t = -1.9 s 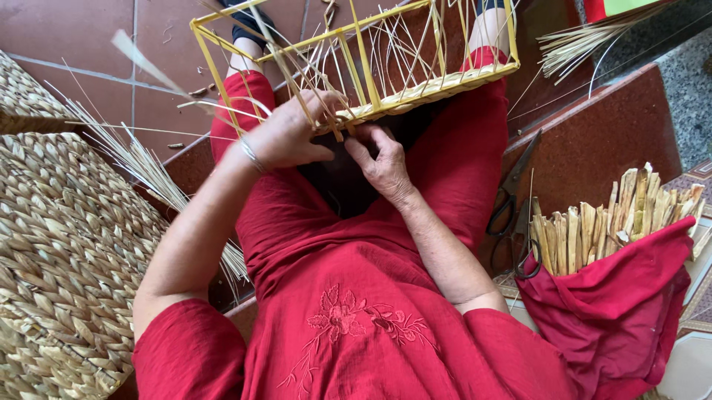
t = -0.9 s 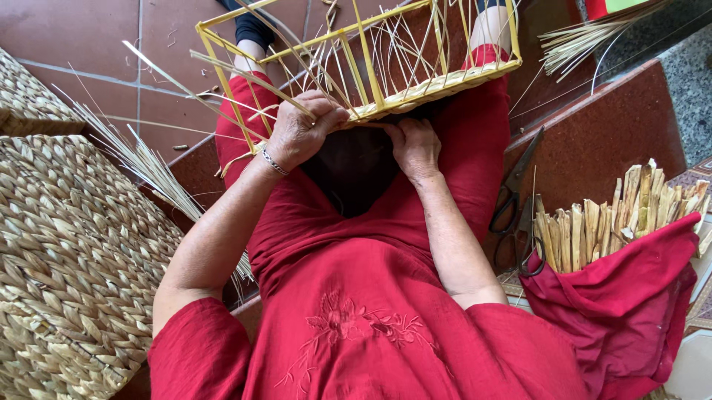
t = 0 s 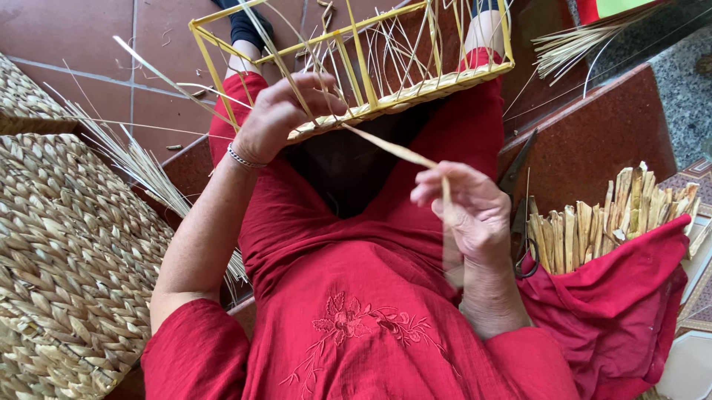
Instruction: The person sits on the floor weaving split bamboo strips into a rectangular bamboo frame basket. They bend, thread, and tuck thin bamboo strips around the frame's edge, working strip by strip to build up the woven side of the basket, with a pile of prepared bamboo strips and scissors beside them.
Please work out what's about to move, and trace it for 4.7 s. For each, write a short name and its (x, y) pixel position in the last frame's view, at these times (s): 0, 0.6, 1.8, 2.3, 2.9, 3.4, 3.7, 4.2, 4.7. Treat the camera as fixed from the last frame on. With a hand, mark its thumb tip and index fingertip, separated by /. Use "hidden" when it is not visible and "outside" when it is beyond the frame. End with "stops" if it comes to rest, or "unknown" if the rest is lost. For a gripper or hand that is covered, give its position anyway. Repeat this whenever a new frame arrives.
flat tan weaving strip: (423, 161) (351, 140) (346, 133) (344, 123) (336, 119) (354, 136) (345, 129) (376, 138) (391, 143)
left hand: (300, 108)/(328, 82) (335, 125)/(328, 94) (351, 112)/(345, 103) (345, 117)/(342, 107) (347, 119)/(347, 108) (342, 116)/(345, 106) (319, 139)/(340, 102) (339, 130)/(336, 97) (341, 123)/(338, 119)
right hand: (442, 200)/(440, 177) (355, 155)/(362, 177) (344, 118)/(359, 126) (346, 123)/(354, 122) (351, 130)/(355, 121) (376, 170)/(381, 162) (352, 153)/(362, 125) (374, 134)/(380, 138) (406, 146)/(411, 151)

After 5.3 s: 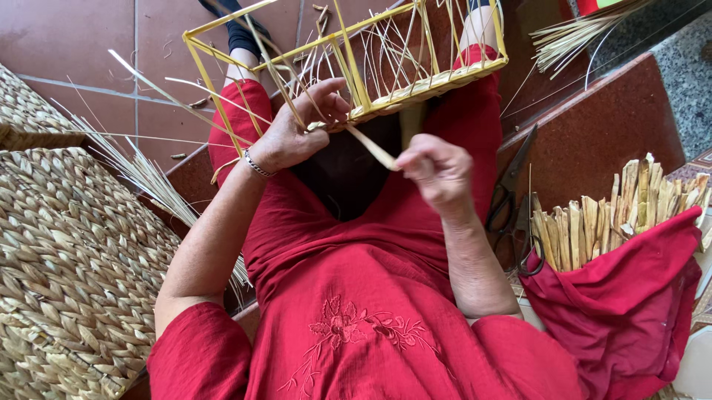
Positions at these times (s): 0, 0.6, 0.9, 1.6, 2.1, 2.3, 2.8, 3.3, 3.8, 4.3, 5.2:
yellow rectangular basket frame: (352, 60) (350, 60) (352, 61) (348, 61) (348, 60) (349, 59) (348, 61) (349, 63) (348, 62) (351, 60) (370, 50)
flat tan weaving strip: (389, 161) (348, 132) (357, 135) (343, 115) (353, 117) (354, 119) (349, 122) (427, 143) (386, 133) (391, 142) (392, 136)
left hand: (322, 135)/(343, 82) (323, 114)/(334, 85) (334, 94)/(334, 88) (353, 117)/(354, 106) (356, 116)/(353, 107) (352, 119)/(353, 108) (347, 114)/(350, 108) (343, 141)/(354, 119) (350, 110)/(347, 112) (349, 107)/(352, 111) (199, 143)/(198, 130)
right hand: (404, 160)/(400, 163) (352, 146)/(355, 159) (367, 124)/(360, 127) (357, 121)/(369, 129) (351, 120)/(368, 129) (352, 124)/(367, 125) (383, 135)/(387, 140) (477, 159)/(479, 155) (380, 128)/(393, 133) (391, 140)/(401, 144) (386, 77)/(384, 64)

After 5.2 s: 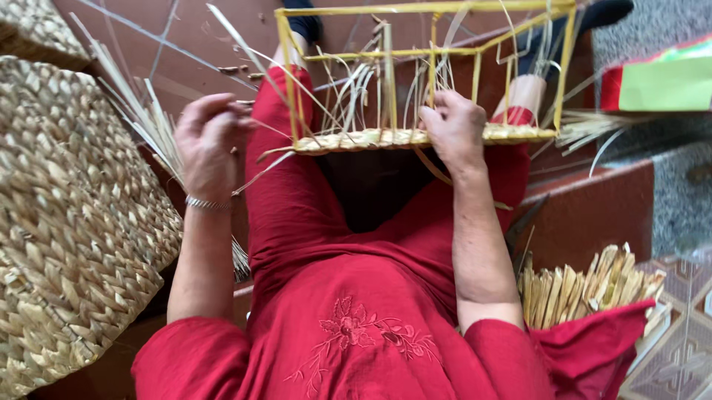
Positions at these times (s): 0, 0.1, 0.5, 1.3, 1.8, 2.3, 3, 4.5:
yellow rectangular basket frame: (421, 78) (427, 77) (434, 81) (432, 83) (416, 90) (410, 92) (394, 99) (394, 95)
left hand: (233, 114)/(237, 102) (262, 104)/(271, 92) (296, 60)/(314, 58) (298, 23)/(308, 25) (295, 22)/(286, 33) (288, 7)/(285, 10) (402, 25)/(405, 17) (415, 40)/(413, 23)
right hand: (427, 107)/(429, 95) (429, 109)/(433, 101) (436, 115)/(442, 100) (442, 106)/(444, 105) (425, 48)/(430, 59) (415, 56)/(419, 79) outside outside

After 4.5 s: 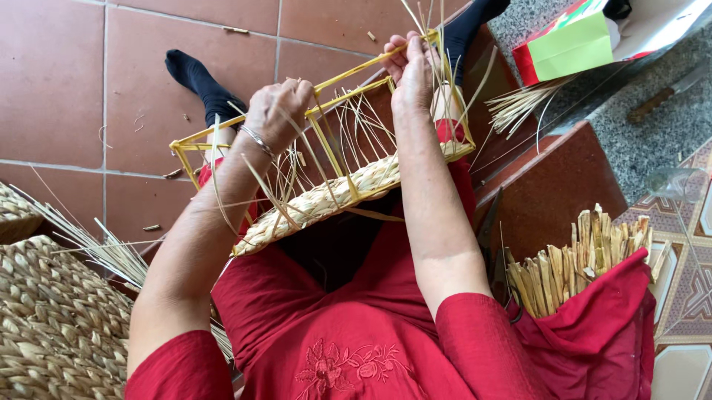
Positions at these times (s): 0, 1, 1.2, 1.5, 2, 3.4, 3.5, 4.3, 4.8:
flat tan weaving strip: (378, 216) (365, 209) (361, 205) (369, 205) (393, 225) (337, 209) (341, 210) (332, 200) (332, 197)
left hand: (321, 97)/(313, 85) (30, 118)/(43, 118) unknown
right hand: (420, 1)/outside (360, 204)/(365, 202) (362, 206)/(366, 200) (376, 205)/(381, 205) (400, 221)/(392, 223) (346, 212)/(340, 197) (347, 212)/(342, 198) (340, 196)/(345, 194) (347, 218)/(352, 215)

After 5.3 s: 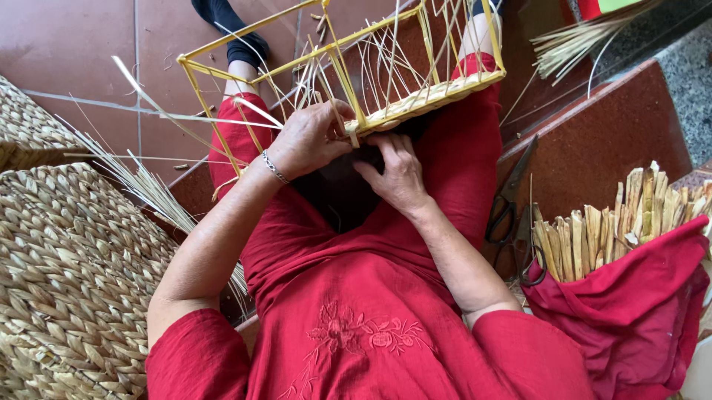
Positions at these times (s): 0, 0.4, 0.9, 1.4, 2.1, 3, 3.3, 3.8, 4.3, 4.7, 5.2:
flat tan weaving strip: (355, 138) (368, 170) (393, 161) (417, 140) (393, 140) (336, 123) (338, 125) (341, 129) (347, 124) (343, 130) (347, 132)
left hand: (348, 145)/(348, 118) (345, 146)/(351, 119) (350, 139)/(348, 133) (330, 116)/(349, 106) (360, 124)/(359, 96) (325, 93)/(322, 90) (343, 130)/(339, 117) (349, 126)/(341, 112) (350, 125)/(344, 112) (344, 132)/(345, 124) (349, 128)/(344, 119)
right hand: (362, 165)/(371, 145) (366, 153)/(370, 152) (402, 161)/(401, 156) (445, 125)/(434, 130) (399, 138)/(393, 144) (356, 138)/(362, 145) (353, 135)/(359, 143) (354, 134)/(361, 143) (353, 135)/(363, 144) (356, 138)/(366, 140) (356, 141)/(361, 137)

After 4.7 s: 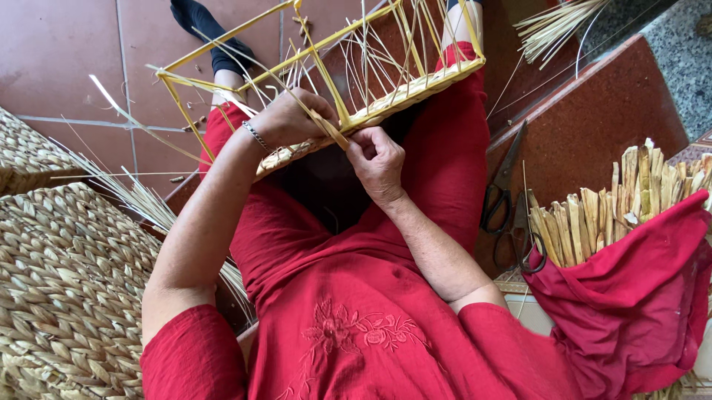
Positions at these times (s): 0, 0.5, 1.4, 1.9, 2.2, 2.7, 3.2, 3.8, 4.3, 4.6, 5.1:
flat tan weaving strip: (333, 131) (336, 133) (382, 148) (379, 134) (383, 136) (389, 148) (376, 128) (342, 129) (344, 125) (350, 122) (353, 123)
left hand: (334, 133)/(334, 125) (338, 128)/(333, 120) (331, 130)/(338, 122) (343, 132)/(340, 125) (342, 138)/(340, 131) (342, 127)/(342, 122) (344, 111)/(351, 61) (340, 106)/(346, 101) (345, 119)/(347, 109) (346, 114)/(350, 109) (350, 118)/(352, 116)
right hand: (346, 138)/(356, 139) (345, 141)/(350, 137) (419, 157)/(423, 135) (375, 132)/(395, 135) (384, 131)/(404, 137) (404, 148)/(399, 141) (381, 136)/(381, 155) (370, 139)/(368, 130) (366, 145)/(362, 123) (367, 145)/(362, 123) (354, 136)/(362, 130)

